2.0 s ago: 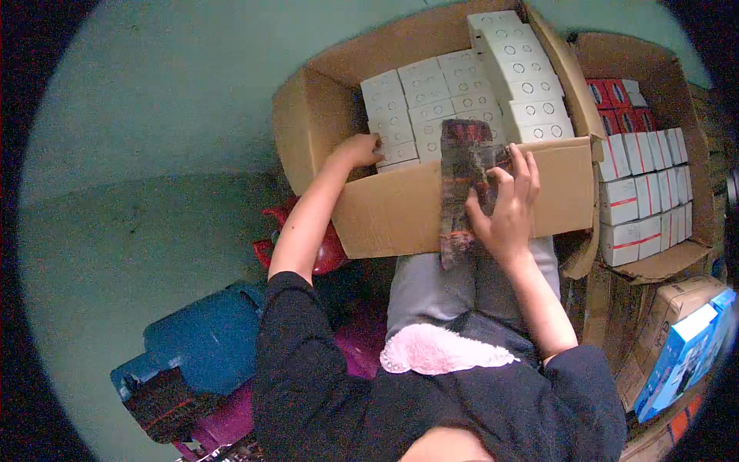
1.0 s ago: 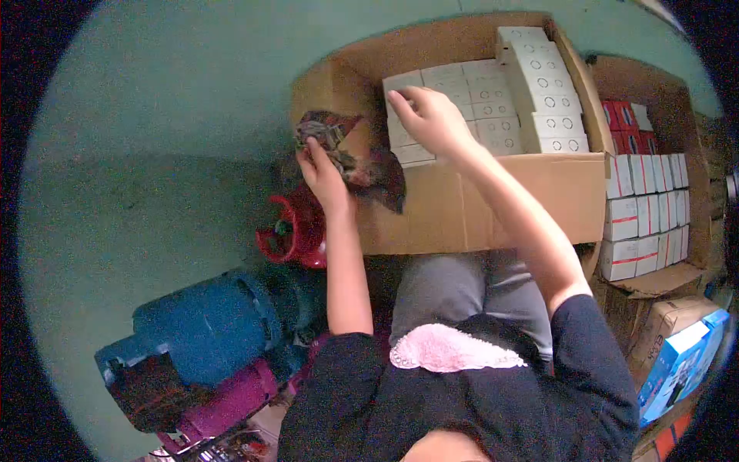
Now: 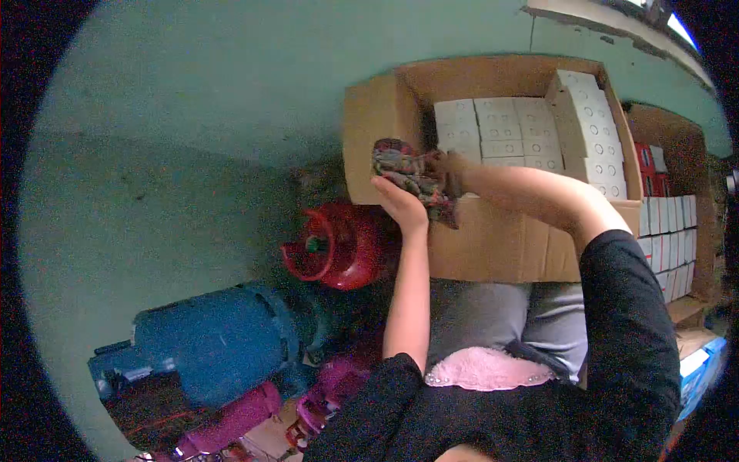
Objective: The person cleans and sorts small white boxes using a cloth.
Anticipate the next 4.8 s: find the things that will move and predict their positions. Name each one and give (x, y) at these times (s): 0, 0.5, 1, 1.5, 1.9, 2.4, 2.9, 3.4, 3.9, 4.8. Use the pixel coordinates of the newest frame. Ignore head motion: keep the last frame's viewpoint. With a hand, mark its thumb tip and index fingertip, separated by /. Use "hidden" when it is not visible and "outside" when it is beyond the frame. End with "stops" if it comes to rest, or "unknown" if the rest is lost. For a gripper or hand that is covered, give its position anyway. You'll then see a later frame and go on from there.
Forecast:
dark patterned cloth: (413, 178) (417, 180) (410, 181) (411, 182) (413, 182) (410, 182) (405, 193) (373, 195) (541, 214) (538, 220)
small white plastic box: (471, 185) (471, 185) (471, 185) (471, 185) (471, 185) (466, 197) (477, 189) (495, 177) (524, 183) (529, 198)
left hand: (370, 178)/(378, 161) (373, 180)/(380, 165) (366, 184)/(367, 172) (362, 186)/(368, 170) (364, 183)/(372, 168) (364, 182)/(375, 171) (369, 191)/(386, 191) (339, 204)/(353, 186) (562, 258)/(567, 227) (554, 253)/(558, 220)
right hand: (440, 200)/(426, 168) (425, 196)/(414, 180) (443, 178)/(440, 172) (454, 182)/(460, 178) (428, 184)/(426, 172) (436, 156)/(419, 150) (416, 176)/(407, 175) (529, 215)/(525, 130) (543, 238)/(560, 203) (541, 241)/(577, 203)

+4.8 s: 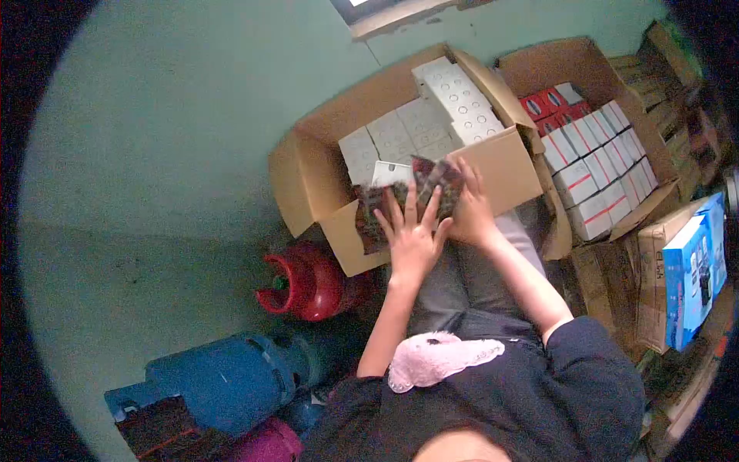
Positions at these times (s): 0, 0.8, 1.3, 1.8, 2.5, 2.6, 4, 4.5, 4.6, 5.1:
dark patterned cloth: (413, 199) (373, 167) (406, 182) (419, 173) (437, 177) (438, 177) (438, 181) (403, 207) (403, 212) (438, 196)
small white plastic box: (398, 185) (414, 191) (423, 195) (410, 185) (407, 193) stops
left hand: (446, 220)/(434, 190) (374, 183)/(353, 159) (383, 192)/(375, 164) (441, 185)/(428, 157) (457, 207)/(452, 182) (457, 196)/(452, 171) (445, 206)/(446, 182) (420, 233)/(419, 213) (419, 236)/(417, 217) (452, 225)/(453, 203)
right hand: (439, 218)/(449, 166) (433, 231)/(449, 166) (434, 230)/(449, 166) (433, 228)/(451, 165) (442, 210)/(448, 172) (437, 217)/(449, 171) (432, 231)/(451, 171) (432, 235)/(451, 172) (431, 235)/(451, 172) (443, 216)/(450, 174)

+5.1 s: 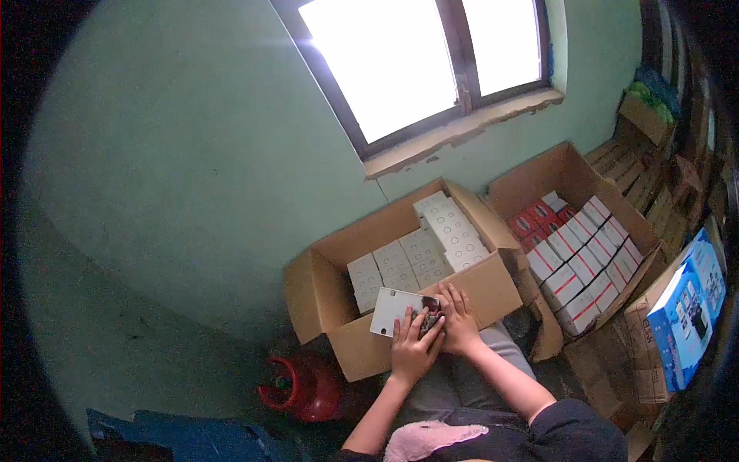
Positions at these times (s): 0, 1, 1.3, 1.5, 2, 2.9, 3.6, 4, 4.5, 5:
dark patterned cloth: (430, 314) (390, 283) (415, 289) (435, 302) (406, 305) (436, 293) (411, 320) (384, 298) (435, 313) (430, 328)
left hand: (442, 336)/(442, 319) (408, 295)/(402, 280) (431, 304)/(424, 286) (445, 321)/(446, 303) (416, 326)/(418, 308) (444, 313)/(447, 296) (417, 339)/(419, 325) (398, 313)/(393, 298) (443, 337)/(447, 320) (419, 350)/(437, 338)
right hand: (435, 330)/(440, 296) (426, 346)/(442, 293) (427, 340)/(442, 292) (435, 330)/(440, 295) (427, 346)/(442, 293) (432, 334)/(441, 293) (428, 344)/(443, 294) (428, 347)/(442, 293) (435, 330)/(443, 294) (433, 335)/(443, 296)

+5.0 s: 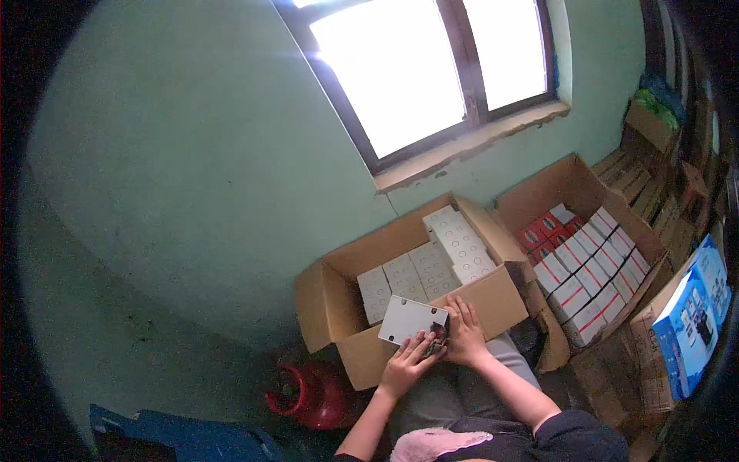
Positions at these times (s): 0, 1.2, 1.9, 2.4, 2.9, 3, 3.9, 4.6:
dark patterned cloth: (436, 338) (421, 330) (439, 314) (440, 308) (415, 321) (415, 321) (400, 339) (417, 345)
left hand: (426, 360)/(443, 348) (419, 353)/(428, 339) (447, 331)/(449, 310) (451, 319)/(446, 301) (412, 295)/(404, 292) (409, 295)/(400, 293) (386, 327)/(377, 327) (417, 348)/(393, 343)

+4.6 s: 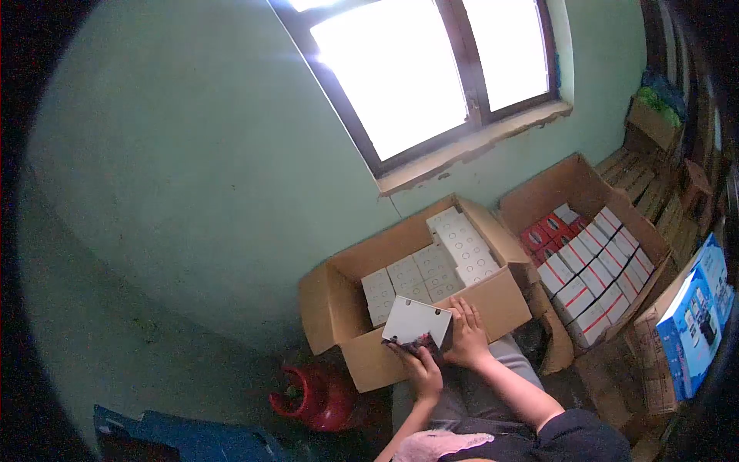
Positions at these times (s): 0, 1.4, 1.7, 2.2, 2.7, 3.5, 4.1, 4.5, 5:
dark patterned cloth: (420, 346) (437, 330) (412, 329) (442, 316) (439, 330) (445, 323) (435, 334) (411, 321) (402, 314)
left hand: (421, 350)/(396, 345) (449, 349)/(439, 329) (414, 325)/(407, 309) (454, 336)/(449, 317) (441, 351)/(446, 337) (454, 320)/(452, 306) (448, 298)/(442, 297) (419, 285)/(416, 284) (395, 277)/(393, 279)
right hand: (440, 350)/(453, 308) (450, 332)/(454, 306) (436, 356)/(454, 304) (445, 337)/(453, 306) (450, 339)/(454, 307) (447, 340)/(454, 304) (436, 354)/(455, 303) (435, 355)/(453, 305) unknown

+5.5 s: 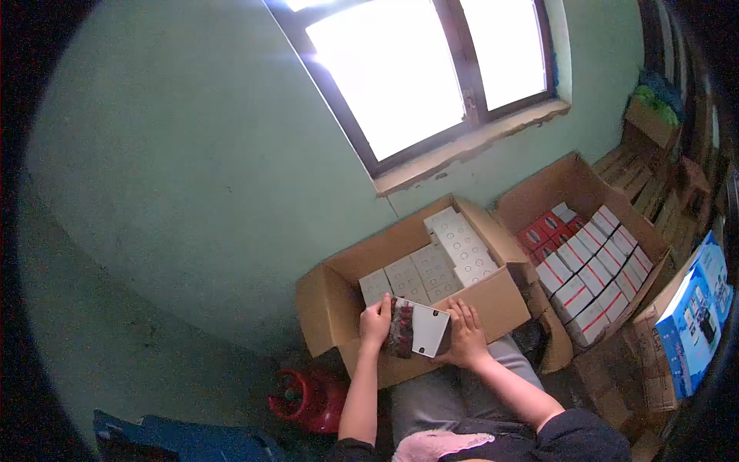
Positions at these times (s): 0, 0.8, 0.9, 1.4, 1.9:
dark patterned cloth: (401, 328) (406, 333) (405, 336) (396, 352) (356, 343)
small white plastic box: (420, 327) (421, 328) (421, 328) (418, 328) (405, 276)
left hand: (388, 296)/(388, 304) (395, 294)/(393, 300) (394, 301)/(392, 305) (381, 326)/(379, 324) (328, 320)/(330, 321)

